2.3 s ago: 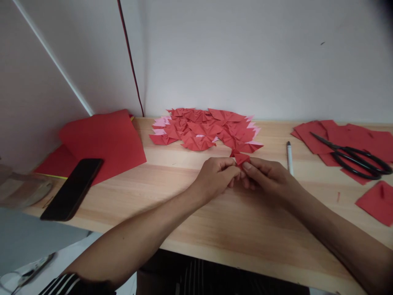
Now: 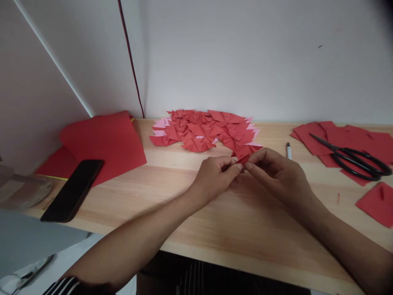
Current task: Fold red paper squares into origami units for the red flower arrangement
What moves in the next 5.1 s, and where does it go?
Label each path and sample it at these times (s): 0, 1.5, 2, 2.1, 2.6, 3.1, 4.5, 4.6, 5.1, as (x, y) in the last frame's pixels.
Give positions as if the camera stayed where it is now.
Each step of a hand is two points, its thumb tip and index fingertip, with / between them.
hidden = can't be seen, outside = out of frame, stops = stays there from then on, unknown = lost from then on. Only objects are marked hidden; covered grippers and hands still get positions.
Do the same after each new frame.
left hand: (244, 167)/(241, 178) (239, 172)/(238, 183) (236, 170)/(233, 181) (235, 170)/(231, 182) (236, 169)/(232, 181) (237, 162)/(235, 167) (237, 165)/(238, 166) (237, 165)/(237, 167) (237, 165)/(237, 170)
right hand: (246, 165)/(249, 169) (240, 166)/(244, 175) (239, 170)/(242, 174) (239, 171)/(242, 175) (239, 170)/(243, 173) (244, 163)/(249, 168) (249, 164)/(248, 164) (249, 164)/(248, 165) (249, 165)/(244, 167)

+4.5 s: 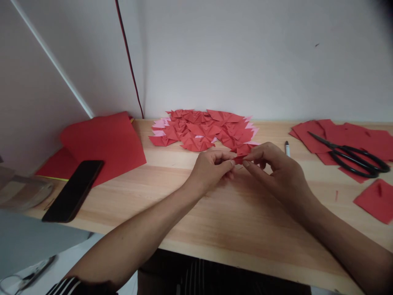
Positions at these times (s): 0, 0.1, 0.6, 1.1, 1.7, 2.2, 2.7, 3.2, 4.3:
left hand: (236, 164)/(237, 165) (235, 164)/(236, 165) (236, 164)/(235, 168) (234, 165)/(237, 167) (237, 165)/(237, 168) (232, 164)/(231, 167) (233, 161)/(233, 166) (229, 153)/(229, 159) (236, 166)/(235, 167)
right hand: (248, 162)/(247, 162) (247, 163)/(247, 164) (247, 164)/(243, 165) (244, 165)/(241, 165) (245, 164)/(243, 168) (243, 165)/(240, 169) (243, 169)/(234, 170) (250, 162)/(243, 158) (239, 165)/(240, 167)

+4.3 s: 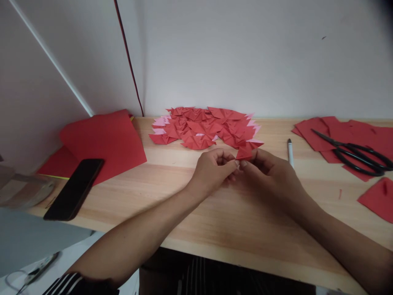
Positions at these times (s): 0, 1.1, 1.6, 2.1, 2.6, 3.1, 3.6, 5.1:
left hand: (238, 164)/(236, 165) (233, 165)/(233, 165) (234, 167)/(233, 166) (233, 163)/(233, 164) (235, 164)/(234, 165) (233, 161)/(236, 163) (235, 161)/(231, 162) (235, 158)/(230, 159)
right hand: (241, 164)/(241, 166) (239, 166)/(241, 172) (239, 167)/(239, 172) (238, 166)/(240, 174) (238, 165)/(240, 172) (240, 164)/(243, 172) (239, 166)/(239, 171) (250, 155)/(251, 160)

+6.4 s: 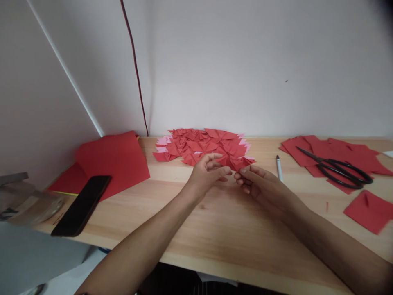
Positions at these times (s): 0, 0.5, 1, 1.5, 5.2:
folded red origami unit: (233, 165) (231, 166) (231, 166) (232, 166) (228, 182)
left hand: (231, 168)/(221, 157) (227, 168)/(224, 162) (226, 168)/(221, 160) (221, 168)/(221, 161) (230, 178)/(225, 180)
right hand: (240, 170)/(244, 177) (237, 172)/(235, 173) (243, 166)/(245, 171) (245, 164)/(249, 174) unknown

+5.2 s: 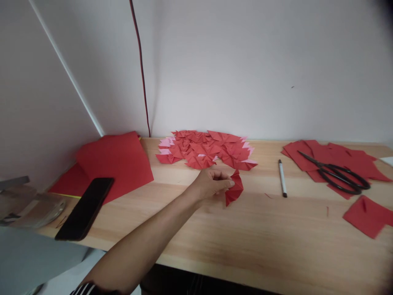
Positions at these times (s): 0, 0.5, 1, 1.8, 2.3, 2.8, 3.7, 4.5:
folded red origami unit: (234, 188) (233, 181) (229, 176) (228, 172) (231, 173) (223, 170) stops
left hand: (236, 184)/(231, 185) (234, 179)/(227, 177) (229, 171)/(223, 171) (231, 170)/(226, 172) (231, 176)/(230, 174) (229, 173)/(228, 169) (231, 174)/(227, 171) (229, 173)/(224, 165)

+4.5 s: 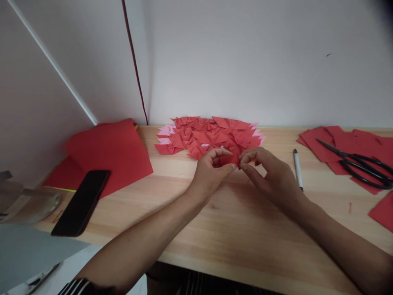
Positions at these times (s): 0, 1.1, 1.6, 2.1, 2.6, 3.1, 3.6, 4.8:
folded red origami unit: (231, 161) (231, 166) (234, 176) (238, 176) (235, 169) (231, 174) (231, 175) (235, 171)
left hand: (239, 166)/(233, 156) (238, 172)/(233, 161) (239, 180)/(233, 169) (236, 174)/(231, 159) (237, 167)/(232, 168) (233, 170)/(230, 172) (232, 171)/(229, 172) (235, 167)/(230, 172)
right hand: (244, 164)/(245, 167) (242, 168)/(243, 172) (245, 168)/(246, 173) (239, 171)/(246, 178) (240, 165)/(248, 175) (240, 172)/(239, 171) (241, 171)/(239, 175) (253, 160)/(247, 157)

